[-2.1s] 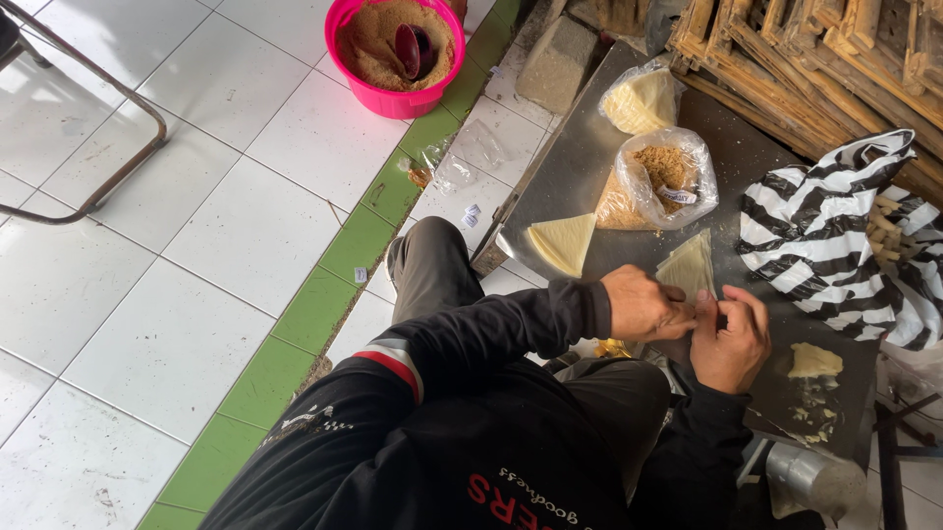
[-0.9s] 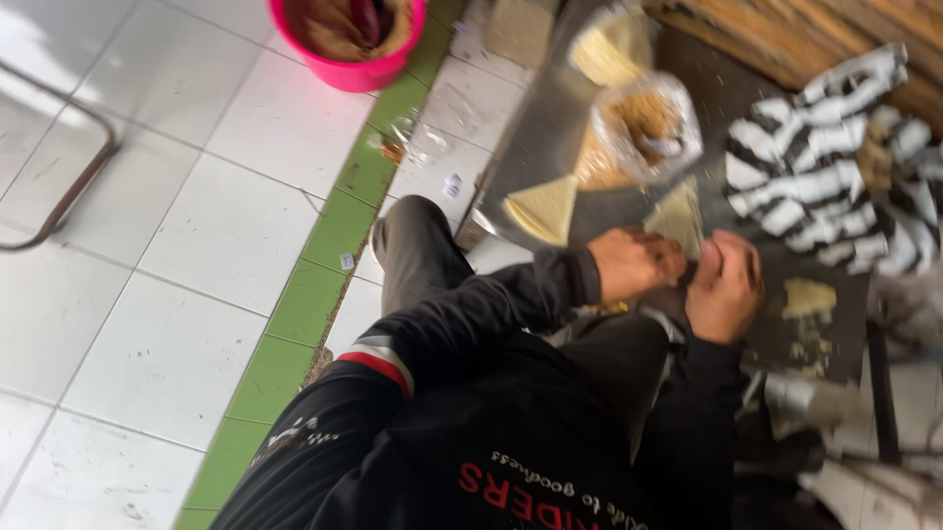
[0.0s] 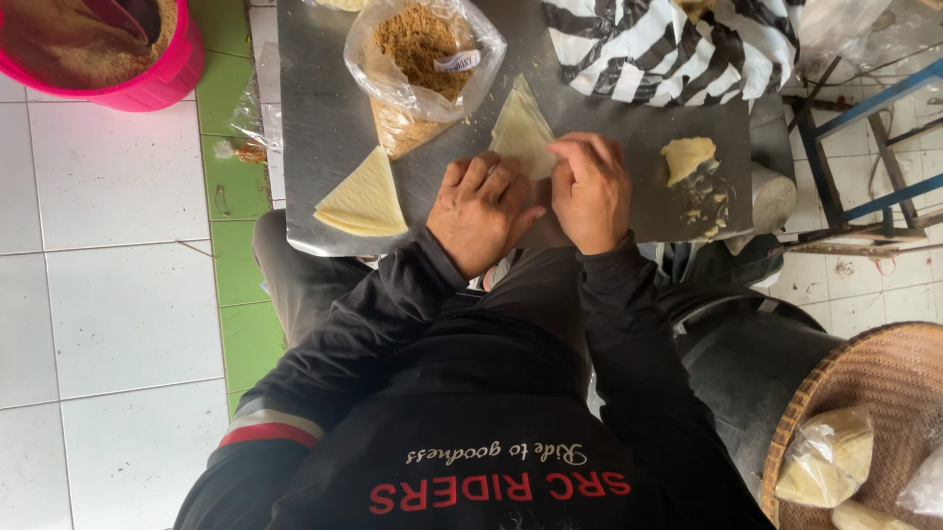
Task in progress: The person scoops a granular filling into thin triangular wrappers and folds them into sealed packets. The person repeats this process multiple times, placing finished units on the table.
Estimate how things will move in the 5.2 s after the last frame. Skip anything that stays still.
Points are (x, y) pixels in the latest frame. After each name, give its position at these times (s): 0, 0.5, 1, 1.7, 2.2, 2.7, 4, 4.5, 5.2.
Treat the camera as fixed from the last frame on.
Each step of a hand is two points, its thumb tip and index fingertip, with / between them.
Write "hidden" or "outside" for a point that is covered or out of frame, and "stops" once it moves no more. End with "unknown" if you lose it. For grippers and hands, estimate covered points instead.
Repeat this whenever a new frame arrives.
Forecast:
small plastic spoon: (457, 62) (458, 75) (453, 69) (446, 57) (513, 82) (534, 165) (546, 160) (542, 108) hidden
left hand: (536, 214)/(524, 178) (533, 211)/(520, 187) (533, 208)/(519, 184) (530, 207)/(517, 184) (513, 190)/(507, 180) (506, 183)/(506, 169) (507, 198)/(519, 177) (505, 186)/(502, 182) (498, 184)/(493, 177)
right hand: (558, 155)/(550, 141) (465, 72)/(477, 61) (465, 63)/(472, 60) (459, 48)/(460, 48) (521, 88)/(526, 79) (554, 163)/(547, 152) (573, 177)/(555, 159) (562, 121)/(564, 111) (579, 172)/(588, 159)

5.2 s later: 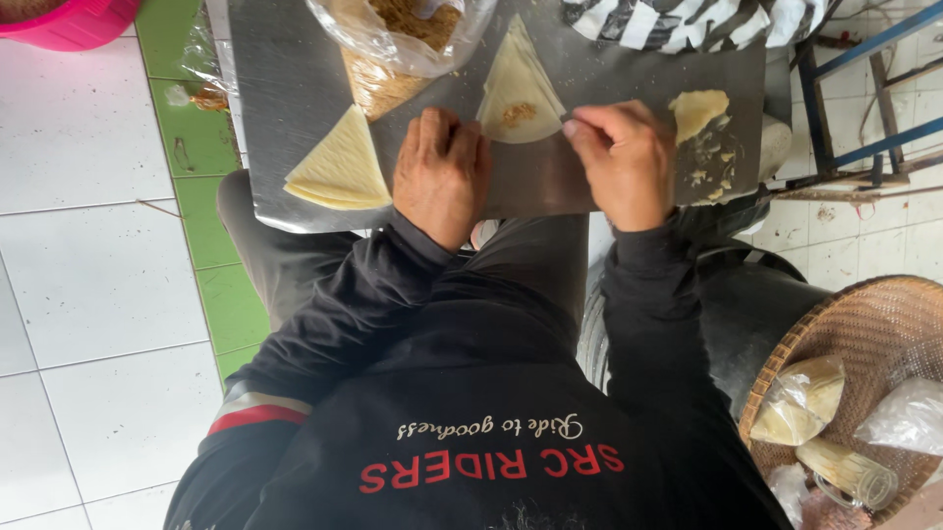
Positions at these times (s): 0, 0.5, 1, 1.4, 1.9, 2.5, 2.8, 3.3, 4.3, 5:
thin triangular pastry wrapper: (519, 91) (516, 96) (518, 88) (517, 86) (513, 77) (509, 77) (507, 73) (506, 72) (505, 62) (505, 55)
left hand: (482, 140)/(476, 133) (490, 136)/(485, 134) (509, 142)/(509, 129) (496, 141)/(508, 127) (487, 121)/(505, 104) (491, 103)/(500, 90) (494, 99)/(501, 87) (503, 113)/(501, 97) (497, 93)/(495, 87) (502, 87)/(495, 78)
right hand: (571, 119)/(581, 103) (562, 130)/(571, 125) (538, 133)/(544, 125) (529, 144)/(530, 131) (534, 135)/(535, 117) (537, 101)/(530, 96) (537, 106)/(530, 100) (523, 108)/(523, 103) (525, 102)/(526, 95) (527, 92)/(525, 86)

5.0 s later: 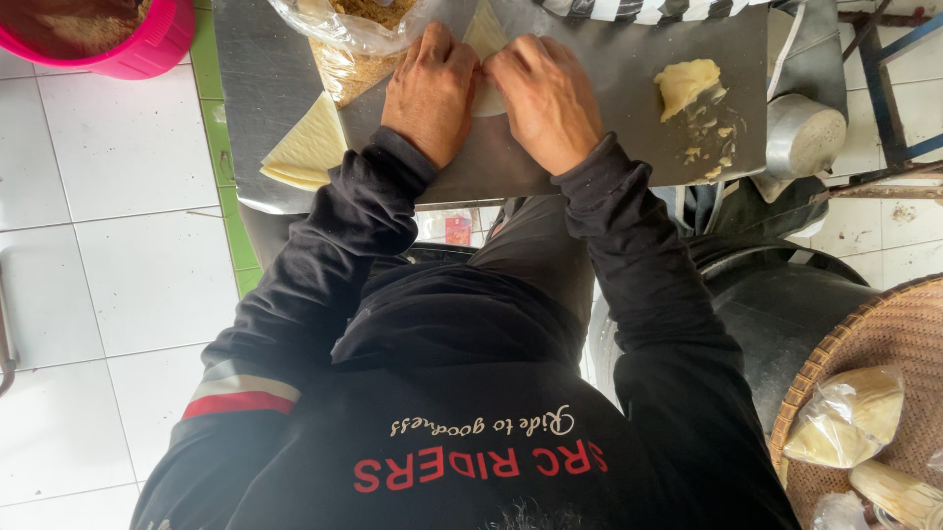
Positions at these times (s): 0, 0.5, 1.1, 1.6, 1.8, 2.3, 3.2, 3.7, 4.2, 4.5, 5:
thin triangular pastry wrapper: (483, 44) (484, 36) (484, 36) (468, 48) (469, 35) (474, 22) hidden hidden hidden hidden hidden
left hand: (476, 74)/(468, 66) (475, 68)/(467, 58) (471, 64)/(467, 50) (467, 129)/(465, 105) (467, 130)/(461, 109) (466, 130)/(456, 107) (463, 125)/(454, 112) (457, 123)/(445, 101) (458, 114)/(443, 100) (460, 116)/(444, 102) (447, 114)/(440, 99)
right hand: (498, 77)/(495, 71) (496, 73)/(493, 65) (512, 78)/(490, 49) (497, 78)/(486, 29) (508, 53)/outside (510, 29)/outside unknown

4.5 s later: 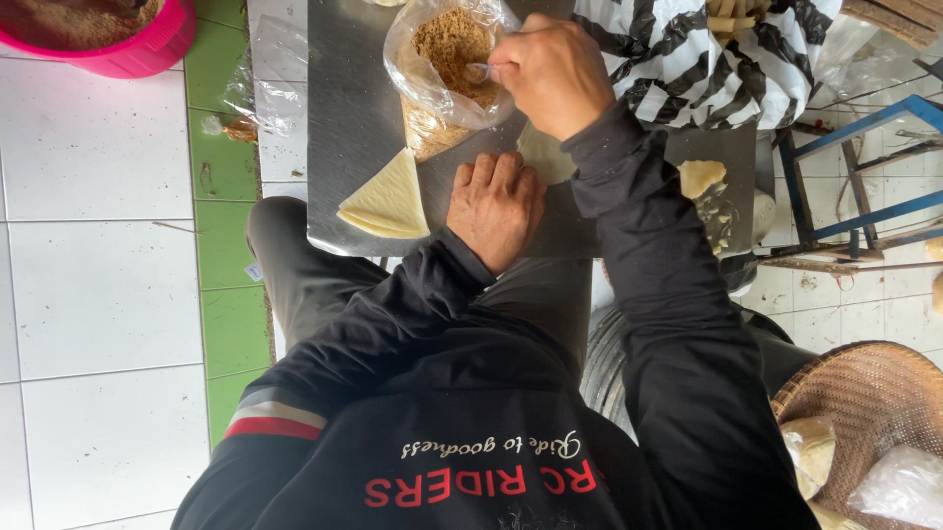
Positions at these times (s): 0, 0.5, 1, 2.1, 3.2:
small plastic spoon: (480, 72) (536, 78) (569, 172) (568, 169) (511, 86)
right hand: (493, 65)/(497, 66) (552, 90)/(553, 73) (582, 169)/(579, 158) (600, 179)/(583, 162) (590, 181)/(600, 176)

